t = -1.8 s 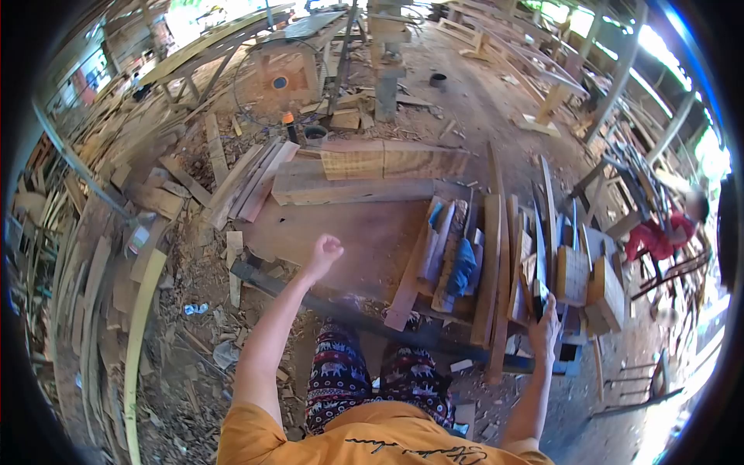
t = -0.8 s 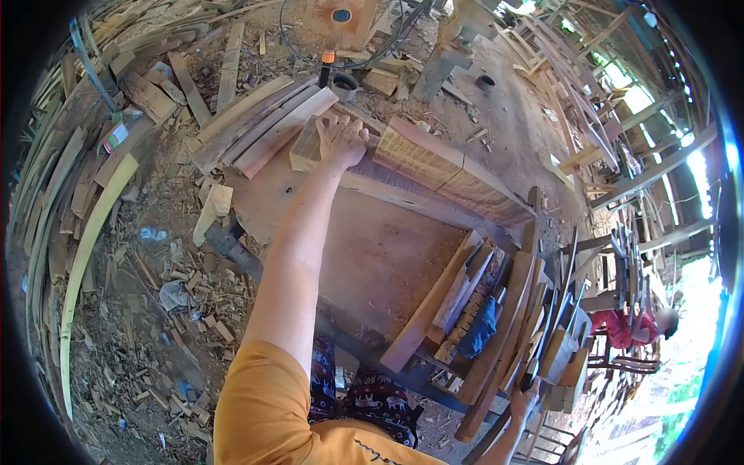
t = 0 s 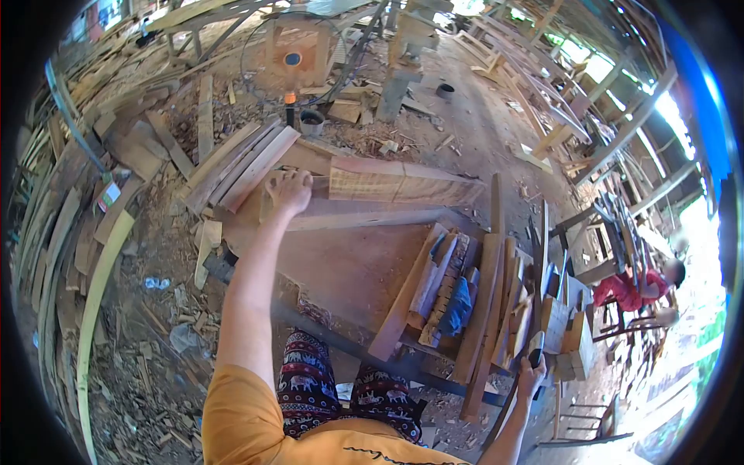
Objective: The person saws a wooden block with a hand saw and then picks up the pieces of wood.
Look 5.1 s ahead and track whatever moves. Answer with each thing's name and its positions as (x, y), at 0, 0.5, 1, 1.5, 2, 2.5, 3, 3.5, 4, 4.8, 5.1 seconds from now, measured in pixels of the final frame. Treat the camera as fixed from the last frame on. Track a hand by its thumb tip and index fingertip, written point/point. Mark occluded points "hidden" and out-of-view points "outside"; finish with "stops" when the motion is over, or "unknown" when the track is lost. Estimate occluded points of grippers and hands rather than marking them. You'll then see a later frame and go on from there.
hand saw with black and silver handle: (541, 308) (531, 292) (435, 264) (436, 266) (429, 250) (421, 257) (408, 230) (408, 226) (403, 206) (397, 203) (403, 234)
curved wooden block with striped grain: (402, 184) (411, 184) (411, 187) (412, 187) (409, 191) (406, 198) (396, 193) stops
thick grey-brown wooden beam: (355, 213) (326, 212) stops
left hand: (308, 176)/(303, 174) (390, 192)/(377, 156) (385, 205)/(373, 162) (386, 204)/(375, 173) (382, 205)/(375, 169) (372, 208)/(367, 188) (368, 183)/(364, 169) (368, 175)/(363, 175) (366, 177)/(361, 171) stops
right hand: (525, 360)/(528, 359) (510, 363)/(505, 367) (445, 324)/(433, 324) (446, 316)/(433, 317) (435, 292)/(426, 302) (428, 297)/(421, 304) (412, 264)/(408, 281) (411, 263)/(418, 253) (405, 242)/(411, 241) (406, 237)/(409, 238) (412, 285)/(413, 279)

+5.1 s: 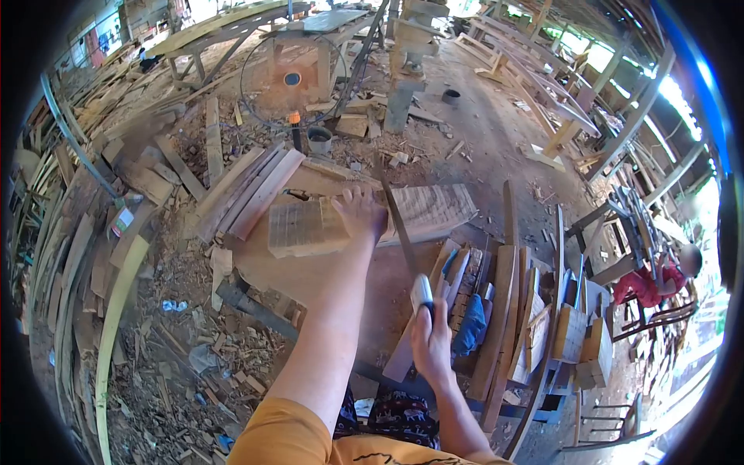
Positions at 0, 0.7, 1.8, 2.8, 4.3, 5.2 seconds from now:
hand saw with black and silver handle: (410, 258) (403, 223) (400, 224) (398, 209) (397, 205) (402, 226)
right hand: (421, 311)/(423, 303) (414, 256)/(417, 257) (412, 261)/(413, 265) (407, 241)/(408, 245) (406, 236)/(410, 241) (416, 265)/(419, 269)

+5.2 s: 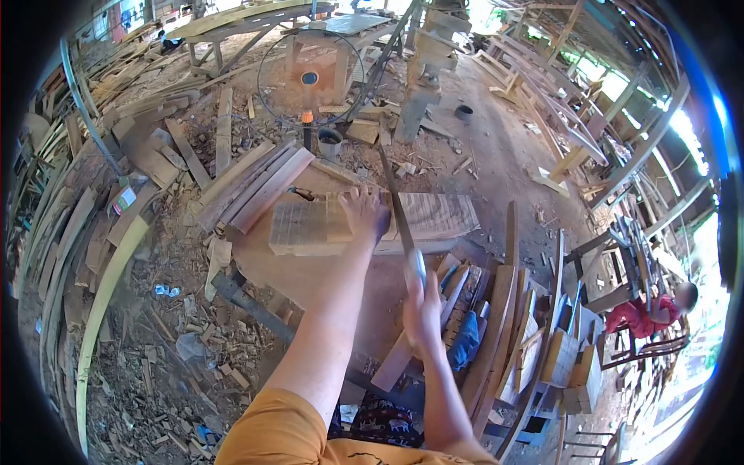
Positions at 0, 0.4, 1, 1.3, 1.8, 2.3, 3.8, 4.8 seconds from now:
hand saw with black and silver handle: (407, 236) (411, 265) (406, 226) (409, 228) (408, 226) (414, 254) (411, 255) (409, 263)
right hand: (417, 277)/(419, 281) (418, 312)/(421, 310) (403, 248)/(409, 256) (403, 263)/(417, 246) (403, 271)/(417, 252) (408, 306)/(431, 285) (409, 315)/(423, 310) (412, 328)/(423, 321)

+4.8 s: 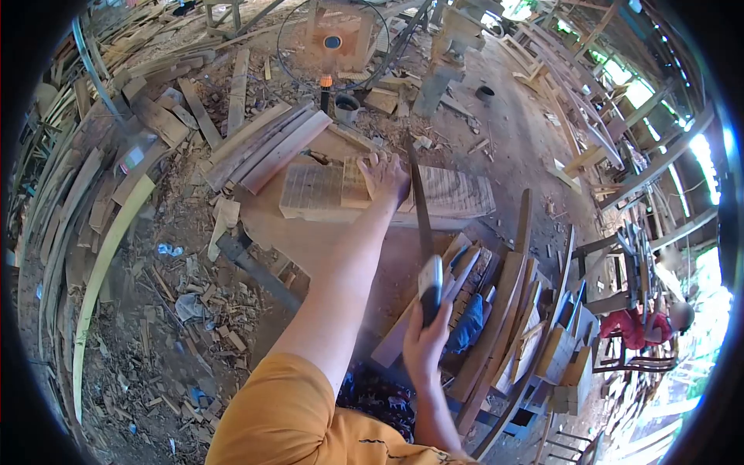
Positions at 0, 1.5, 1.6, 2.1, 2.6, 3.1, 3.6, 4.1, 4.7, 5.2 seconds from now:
hand saw with black and silver handle: (425, 238) (423, 200) (422, 199) (428, 205) (426, 212) (425, 217) (428, 204) (427, 201) (425, 197) (425, 192)
curved wooden block with striped grain: (418, 188) (431, 197) (428, 197) (427, 196) (429, 194) (432, 189) stops
left hand: (402, 168)/(395, 161) (402, 184)/(393, 169) (402, 178)/(393, 168) (397, 188)/(391, 172) (394, 187)/(393, 173) (394, 186)/(393, 167) (395, 184)/(393, 165) (393, 185)/(393, 168) (397, 185)/(395, 167) (400, 184)/(397, 165)
right hand: (421, 306)/(433, 300) (418, 237)/(429, 239) (419, 238)/(430, 239) (424, 245)/(435, 246) (419, 246)/(430, 248) (419, 252)/(429, 253) (419, 239)/(433, 232) (420, 237)/(431, 235) (418, 235)/(431, 234) (418, 223)/(425, 224)

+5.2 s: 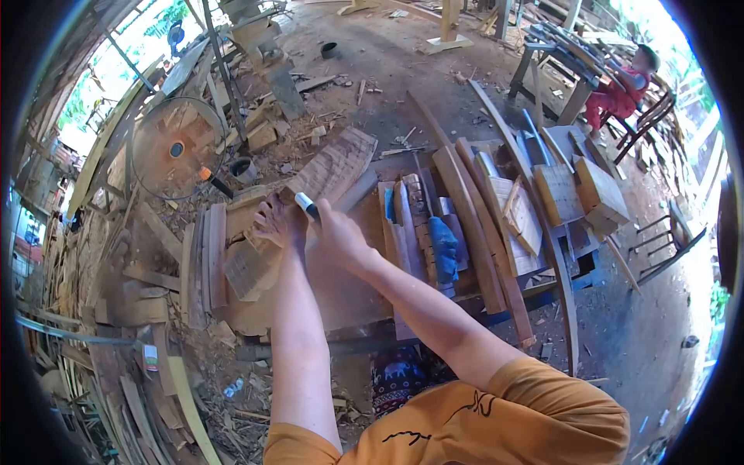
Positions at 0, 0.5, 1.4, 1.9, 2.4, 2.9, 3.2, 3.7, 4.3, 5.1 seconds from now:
hand saw with black and silver handle: (300, 199) (297, 192) (309, 209) (308, 206) (305, 201) (304, 202) (298, 195) (448, 235) (493, 261) (481, 276)
curved wooden block with striped grain: (317, 180) (321, 180) (319, 182) (318, 182) (317, 179) (317, 181) (316, 183) (315, 189) (309, 209) (300, 195)
left hand: (291, 205)/(276, 195) (289, 206)/(275, 194) (284, 202)/(274, 193) (284, 203)/(272, 191) (284, 201)/(272, 192) (285, 204)/(272, 194) (282, 200)/(272, 190) (309, 207)/(272, 198) (329, 229)/(291, 210) (294, 226)/(259, 211)
right hand: (319, 223)/(325, 218) (313, 222)/(320, 215) (330, 238)/(338, 230) (331, 239)/(336, 229) (325, 231)/(331, 225) (323, 233)/(329, 220) (318, 231)/(326, 222) (486, 321)/(497, 320) (518, 333)/(537, 308) (502, 333)/(513, 333)

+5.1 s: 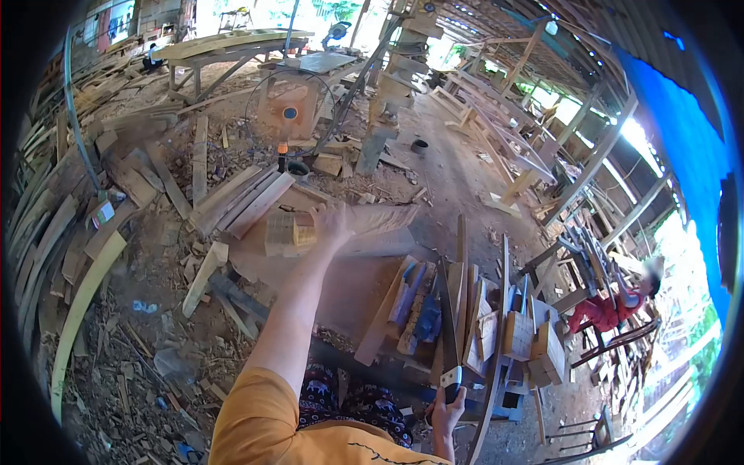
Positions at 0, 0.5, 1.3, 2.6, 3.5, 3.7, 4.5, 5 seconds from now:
hand saw with black and silver handle: (449, 341) (445, 351) (433, 349) (431, 352) (431, 348) stops
left hand: (351, 232)/(341, 204) (340, 246)/(326, 224) (294, 318)/(287, 315) (291, 348)/(281, 330) (234, 450)/(230, 453) (227, 443)/(222, 446) (208, 397)/(202, 396) (213, 401)/(207, 398)
right hand: (441, 389)/(448, 393) (438, 384)/(448, 383) (421, 387)/(434, 388) (411, 393)/(432, 382) (413, 394)/(434, 381) (414, 395)/(436, 381) (411, 394)/(429, 384) (409, 393)/(425, 386)

